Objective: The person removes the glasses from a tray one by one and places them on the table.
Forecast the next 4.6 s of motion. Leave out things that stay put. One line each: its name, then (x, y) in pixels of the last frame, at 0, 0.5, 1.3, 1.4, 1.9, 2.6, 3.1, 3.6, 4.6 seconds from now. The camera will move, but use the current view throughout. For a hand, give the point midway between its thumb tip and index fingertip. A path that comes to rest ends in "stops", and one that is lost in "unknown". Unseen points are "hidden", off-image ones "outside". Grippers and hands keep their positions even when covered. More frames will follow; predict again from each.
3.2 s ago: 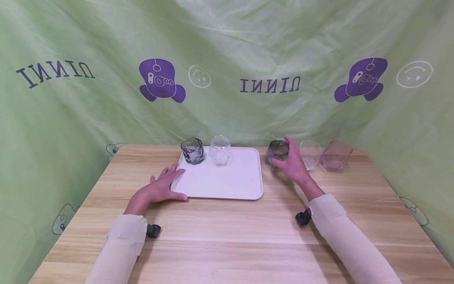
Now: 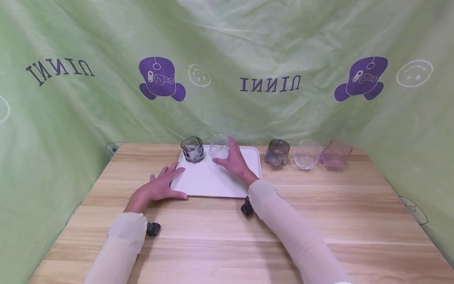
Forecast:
clear glass with gold rim: (220, 148) (220, 148) (220, 148) (220, 148) (225, 148) (248, 157) (275, 164) (302, 172) (334, 174)
right hand: (221, 147) (220, 148) (220, 149) (221, 149) (225, 149) (250, 159) (277, 166) (304, 174) (336, 176)

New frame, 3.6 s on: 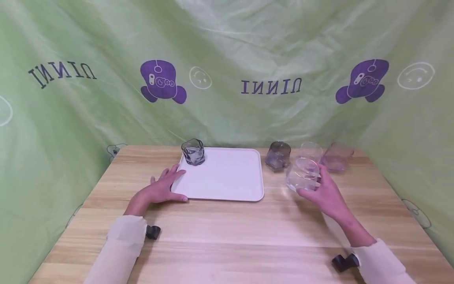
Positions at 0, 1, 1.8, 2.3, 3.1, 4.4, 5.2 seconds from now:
clear glass with gold rim: (303, 174) (335, 177) stops
right hand: (305, 176) (338, 179) (341, 178) (341, 177) (340, 176) (332, 162) (278, 173)

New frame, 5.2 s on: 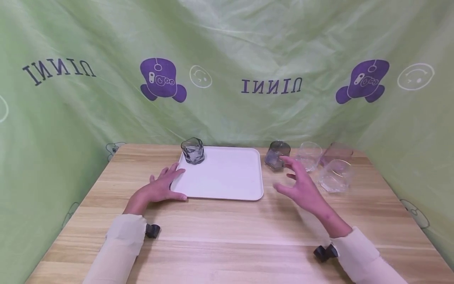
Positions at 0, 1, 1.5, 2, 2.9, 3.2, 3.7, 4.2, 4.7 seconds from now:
right hand: (278, 173) (223, 167) (210, 159) (202, 153) (193, 148) (193, 149) (193, 149) (193, 150) (197, 151)

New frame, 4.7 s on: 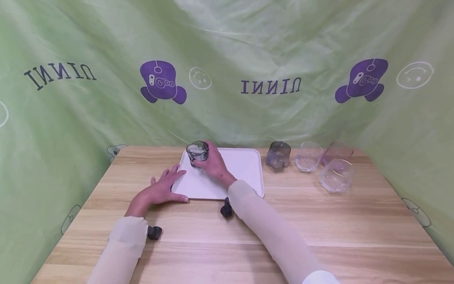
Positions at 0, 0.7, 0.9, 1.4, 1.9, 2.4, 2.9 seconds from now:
smoky gray twisted glass: (198, 154) (215, 153) (221, 155) (238, 164) (259, 173) (281, 177) (295, 179)
right hand: (198, 152) (215, 151) (221, 153) (237, 163) (260, 172) (283, 176) (296, 176)

